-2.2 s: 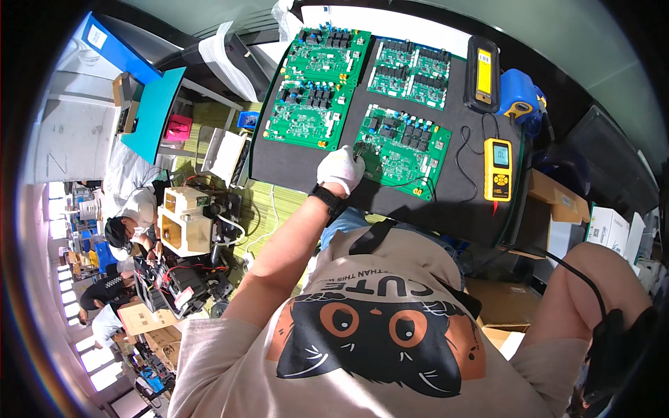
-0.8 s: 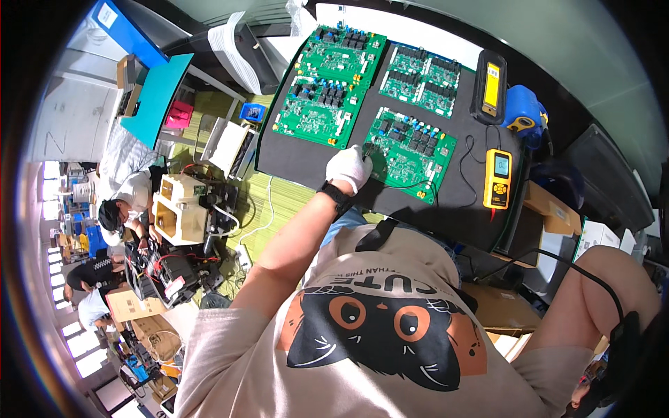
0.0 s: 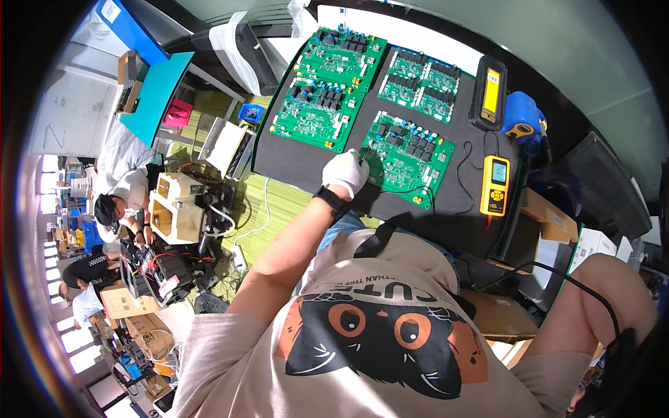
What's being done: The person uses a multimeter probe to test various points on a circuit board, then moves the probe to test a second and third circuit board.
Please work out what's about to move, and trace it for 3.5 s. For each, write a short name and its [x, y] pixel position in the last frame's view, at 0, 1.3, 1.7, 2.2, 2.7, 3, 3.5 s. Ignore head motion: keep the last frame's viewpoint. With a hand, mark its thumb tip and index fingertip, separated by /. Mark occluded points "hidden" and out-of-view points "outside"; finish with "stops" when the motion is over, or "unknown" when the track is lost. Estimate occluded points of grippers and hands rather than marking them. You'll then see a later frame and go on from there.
right hand: [630, 271]/[629, 241] [616, 268]/[621, 243] [604, 235]/[609, 201] [435, 195]/[440, 180] [433, 193]/[442, 168] stops

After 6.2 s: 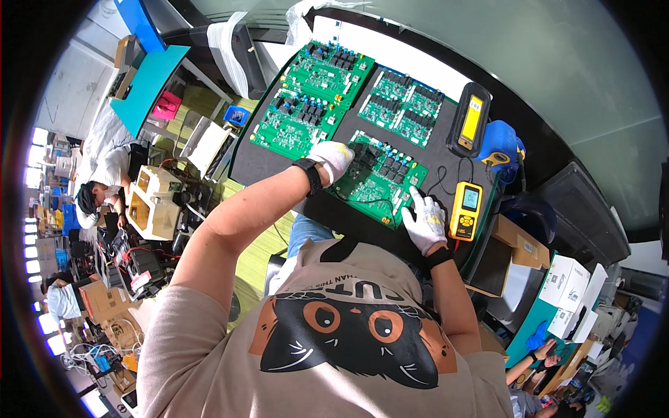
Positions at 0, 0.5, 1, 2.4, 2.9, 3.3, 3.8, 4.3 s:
test probe with black cable: hidden [350, 154] [350, 153] [342, 158] [334, 177] [338, 176] stops

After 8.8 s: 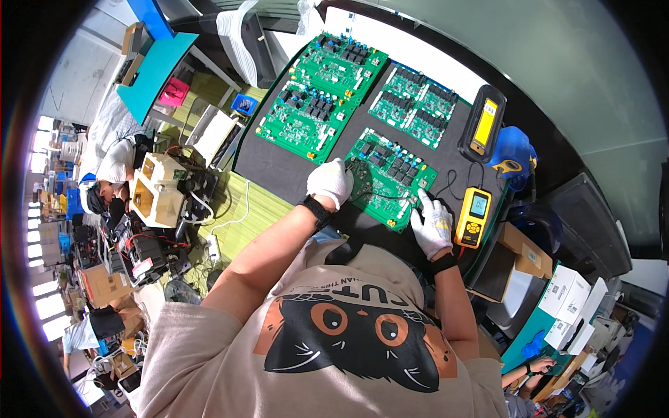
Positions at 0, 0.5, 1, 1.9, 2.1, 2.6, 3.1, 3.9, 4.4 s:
test probe with black cable: [346, 168] [346, 169] [346, 170] [346, 168] [346, 168] [345, 168] [339, 172] [230, 222] [239, 222]
left hand: [350, 170]/[340, 171] [349, 171]/[340, 173] [350, 172]/[340, 172] [348, 172]/[339, 172] [350, 171]/[339, 173] [350, 172]/[338, 169] [344, 174]/[333, 171] [222, 212]/[227, 209] [233, 207]/[239, 207]
right hand: [414, 213]/[422, 191] [414, 213]/[422, 192] [414, 212]/[422, 191] [413, 212]/[421, 190] [413, 212]/[421, 191] [413, 212]/[421, 191] [413, 211]/[421, 190] [415, 213]/[423, 195] [413, 264]/[417, 264]

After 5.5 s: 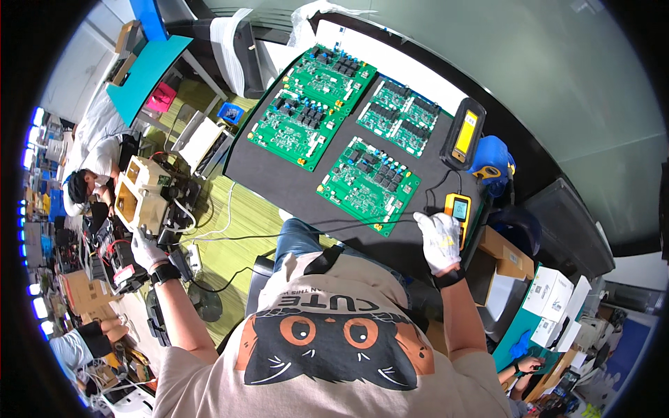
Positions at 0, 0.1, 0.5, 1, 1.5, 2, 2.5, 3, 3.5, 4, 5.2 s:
yellow handheld meter: [458, 215] [458, 215] [458, 215] [458, 215] [458, 215] [458, 215] [458, 215] [458, 215] [458, 215] [458, 215] [434, 226]
test probe with black cable: [144, 234] [142, 238] [141, 249] [156, 255] [168, 228] [151, 224] [113, 238] [105, 256] [94, 250] [104, 227] [106, 199]
left hand: [133, 228]/[138, 225] [130, 234]/[135, 231] [131, 244]/[133, 242] [150, 251]/[154, 245] [163, 220]/[168, 218] [142, 220]/[144, 213] [121, 235]/[123, 215] [95, 250]/[101, 249] [85, 242]/[89, 237] [95, 223]/[98, 217] [105, 191]/[107, 194]
right hand: [424, 227]/[420, 219] [427, 231]/[423, 223] [390, 220]/[390, 194] [393, 235]/[391, 231] [440, 229]/[440, 225] [412, 261]/[418, 255] [410, 240]/[414, 233] [390, 254]/[387, 248] [398, 254]/[395, 248] [399, 265]/[400, 262] [440, 251]/[449, 221]

